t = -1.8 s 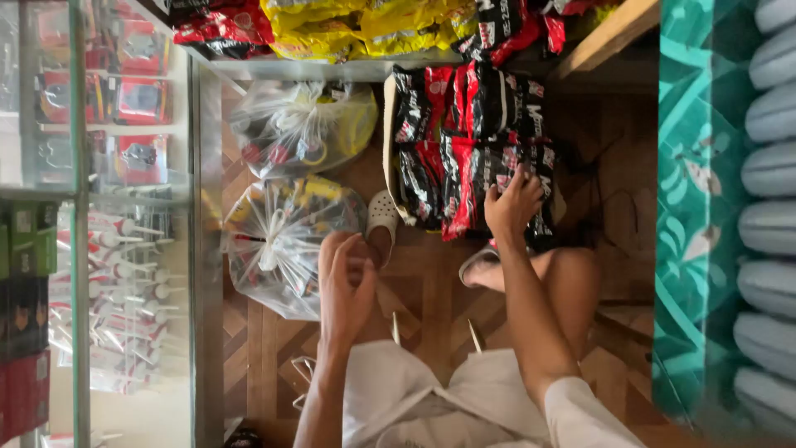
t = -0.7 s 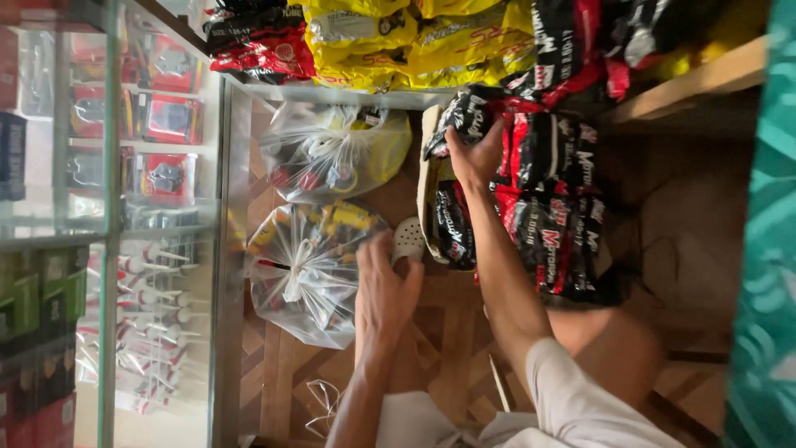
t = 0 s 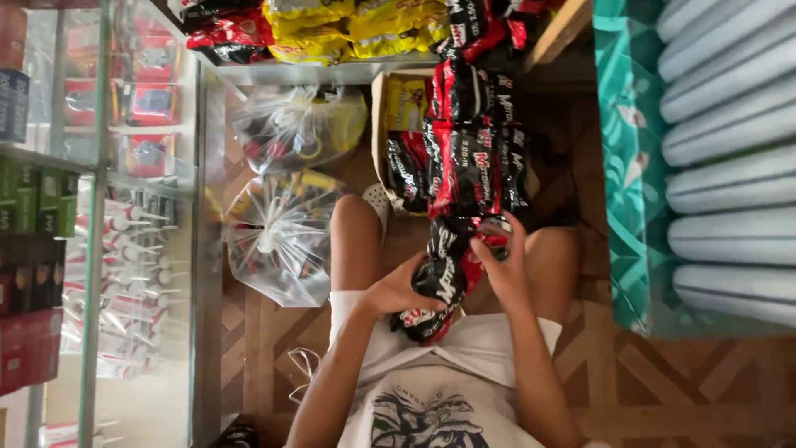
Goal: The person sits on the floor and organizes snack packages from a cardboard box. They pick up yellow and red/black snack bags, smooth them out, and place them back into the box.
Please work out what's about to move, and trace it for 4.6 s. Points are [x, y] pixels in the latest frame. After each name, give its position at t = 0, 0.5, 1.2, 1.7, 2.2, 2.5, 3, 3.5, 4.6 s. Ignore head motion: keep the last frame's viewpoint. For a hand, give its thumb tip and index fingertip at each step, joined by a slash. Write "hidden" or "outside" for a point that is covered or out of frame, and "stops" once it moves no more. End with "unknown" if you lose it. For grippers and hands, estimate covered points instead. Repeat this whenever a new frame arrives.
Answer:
black and red tube packet: [444, 280] [455, 294] [427, 255] [439, 262] [439, 282] [435, 284] [442, 276] [417, 258] [439, 273]
small dark wiping cloth: [494, 233] [545, 229] [502, 227] [469, 226] [441, 225] [451, 217] [468, 202] [434, 256] hidden
left hand: [442, 309]/[441, 257] [433, 295]/[441, 267] [412, 246]/[420, 228] [423, 259]/[414, 227] [425, 272]/[424, 238] [418, 282]/[427, 242] [419, 278]/[428, 241] [392, 252]/[416, 249] [416, 255]/[428, 241]
right hand: [477, 242]/[499, 216] [527, 218]/[542, 216] [414, 272]/[436, 228] [458, 241]/[468, 218] [433, 262]/[419, 229] [469, 247]/[458, 228] [489, 234]/[483, 207] [427, 303]/[435, 266] [416, 253]/[421, 217]

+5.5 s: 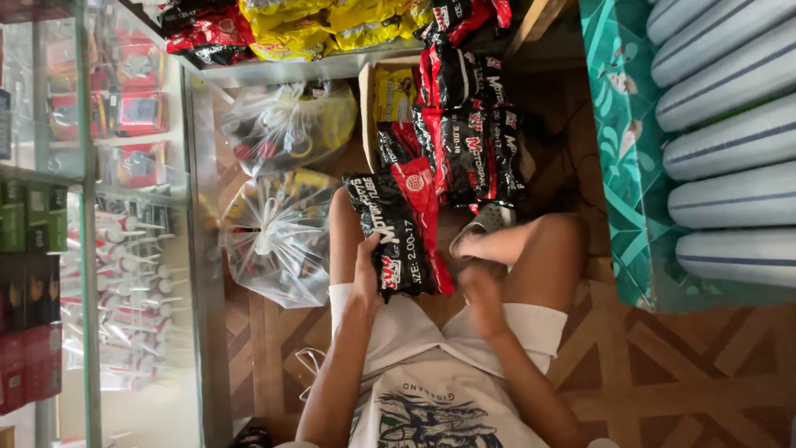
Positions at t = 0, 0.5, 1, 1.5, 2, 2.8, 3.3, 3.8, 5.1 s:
black and red tube packet: [402, 230] [452, 218] [435, 257] [408, 221] [404, 215] [417, 239] [421, 256] [418, 265] [500, 132]
small dark wiping cloth: [461, 270] [460, 231] [457, 177] [431, 251] [440, 239] [433, 214] [446, 209] [431, 222] hidden
left hand: [376, 235]/[400, 232] [459, 252]/[410, 201] [428, 248]/[428, 217] [405, 235]/[426, 234] [390, 229]/[427, 226] [394, 247]/[429, 241] [415, 258]/[434, 263] [413, 260]/[424, 265] [433, 238]/[418, 201]
right hand: [463, 270]/[456, 248] [450, 267]/[460, 247] [437, 238]/[456, 175] [428, 295]/[442, 238] [418, 295]/[446, 237] [424, 270]/[450, 216] [440, 238]/[445, 211] [431, 255]/[428, 231] [508, 146]/[506, 138]

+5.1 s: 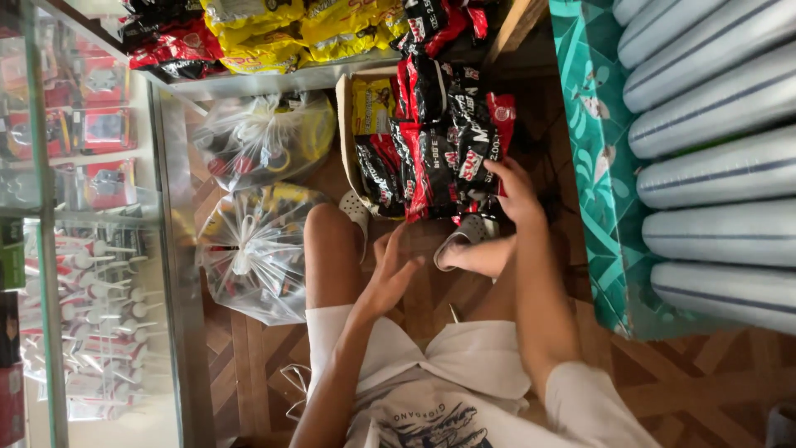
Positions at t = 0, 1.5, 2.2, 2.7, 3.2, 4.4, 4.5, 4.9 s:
yellow tube packet: [373, 107] [373, 107] [385, 102] [360, 79] [364, 164] [419, 273] stops
small dark wiping cloth: hidden [479, 142] [482, 138] [490, 135] [436, 171] [417, 257] [397, 293] [411, 268]
left hand: [419, 261]/[402, 224] [403, 141]/[381, 136] [404, 136]/[371, 125] [377, 106]/[335, 104] [377, 189]/[345, 174] [401, 278]/[419, 275] [393, 269]/[415, 271] [394, 268]/[424, 268]
right hand: [491, 161]/[489, 152] [463, 133]/[472, 140] [468, 128]/[475, 134] [473, 128]/[479, 128] [452, 166]/[447, 154] [401, 308]/[407, 266] [395, 344]/[399, 299] [386, 336]/[401, 281]

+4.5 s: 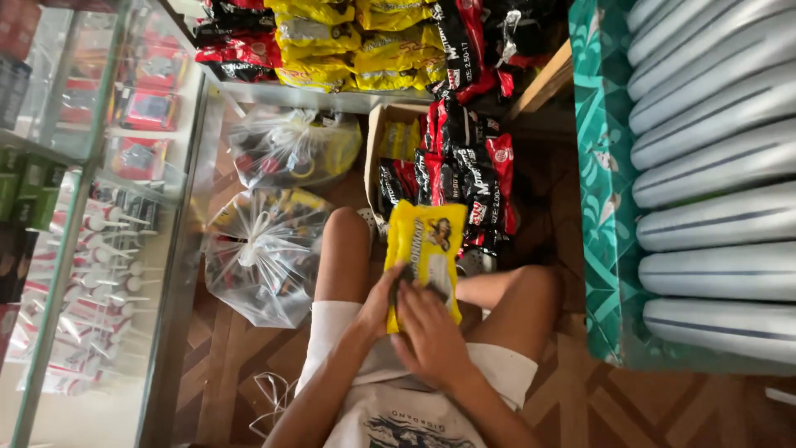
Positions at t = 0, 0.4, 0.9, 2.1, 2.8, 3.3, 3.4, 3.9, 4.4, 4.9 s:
yellow tube packet: [424, 264] [428, 267] [433, 276] [411, 259] [434, 278] [461, 272] [459, 262] [427, 302] [399, 267] [405, 275]
small dark wiping cloth: [405, 284] [423, 261] [460, 226] [422, 268] [473, 278] [459, 259] [456, 254] [439, 230] [434, 290] [440, 273]
left hand: [399, 267]/[419, 272] [400, 266]/[426, 272] [423, 280]/[424, 259] [391, 260]/[410, 255] [428, 288]/[426, 266] [447, 286]/[416, 238] [465, 296]/[416, 230] [425, 275]/[444, 263] [383, 260]/[412, 252] [392, 273]/[416, 267]
right hand: [396, 332]/[406, 290] [388, 323]/[412, 272] [418, 274]/[447, 231] [399, 340]/[416, 288] [465, 279]/[477, 260] [453, 310]/[469, 285] [457, 306]/[473, 284] [420, 287]/[443, 236] [401, 351]/[422, 308] [400, 331]/[428, 288]

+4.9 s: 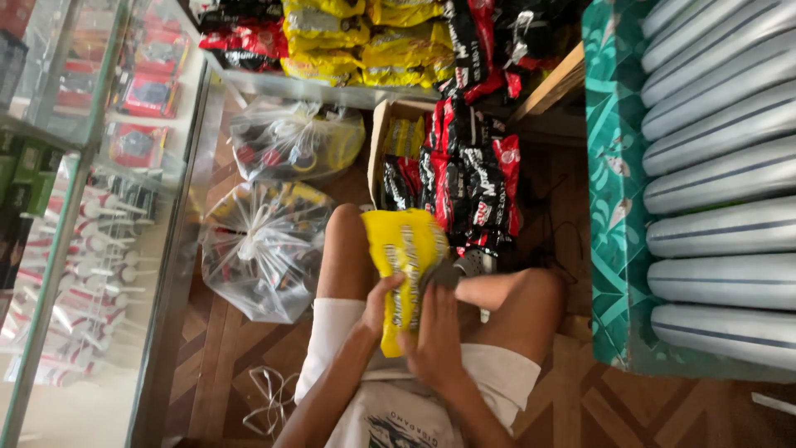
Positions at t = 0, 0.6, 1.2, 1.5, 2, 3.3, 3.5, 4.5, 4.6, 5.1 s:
yellow tube packet: [405, 277] [421, 301] [404, 278] [406, 277] [411, 286] [403, 293] [402, 288] [399, 203] [396, 204] [398, 210]
small dark wiping cloth: [442, 276] [463, 235] [423, 294] [448, 286] [428, 262] [464, 287] [456, 272] [423, 219] [420, 214] [408, 204]
left hand: [393, 275]/[417, 269] [426, 297]/[442, 295] [390, 262]/[417, 265] [386, 266]/[415, 265] [395, 273]/[417, 273] [405, 280]/[413, 279] [408, 275]/[406, 268] [413, 197]/[389, 169] [411, 192]/[385, 174] [406, 150]/[398, 154]
right hand: [400, 333]/[429, 292] [436, 286]/[457, 248] [383, 363]/[408, 312] [406, 346]/[437, 302] [396, 324]/[417, 278] [456, 295]/[461, 278] [445, 292]/[470, 290] [424, 223]/[421, 228] [412, 217]/[415, 218] [396, 203]/[401, 203]

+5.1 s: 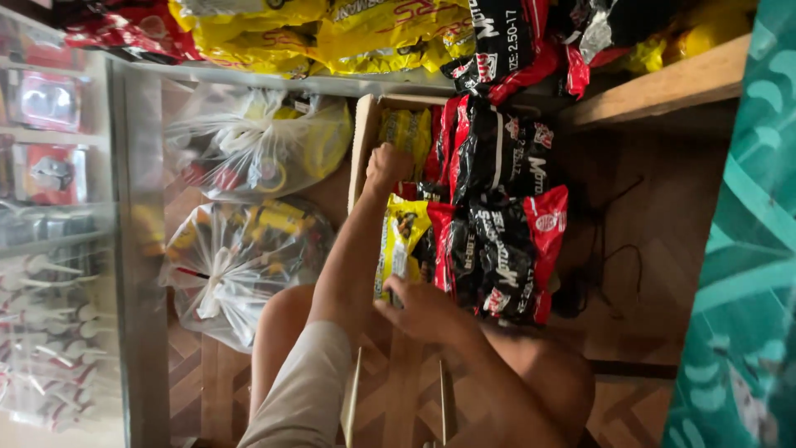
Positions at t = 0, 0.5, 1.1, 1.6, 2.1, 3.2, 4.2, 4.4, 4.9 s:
yellow tube packet: [403, 139] [403, 139] [401, 137] [404, 137] [404, 139] [316, 208] outside outside outside
small dark wiping cloth: [396, 296] hidden hidden hidden hidden [419, 307] outside outside outside
left hand: [407, 156]/[396, 157] [404, 151]/[379, 136] [392, 154]/[391, 151] [405, 149]/[388, 137] [403, 160]/[392, 155] [305, 218]/[313, 196] [351, 408]/[393, 400] [364, 426]/[406, 403] [368, 422]/[415, 410]
right hand: [378, 305]/[387, 288] [381, 309]/[390, 290] [385, 310]/[397, 294] [386, 306]/[398, 290] [385, 307]/[400, 292] [413, 318]/[408, 289] outside outside outside

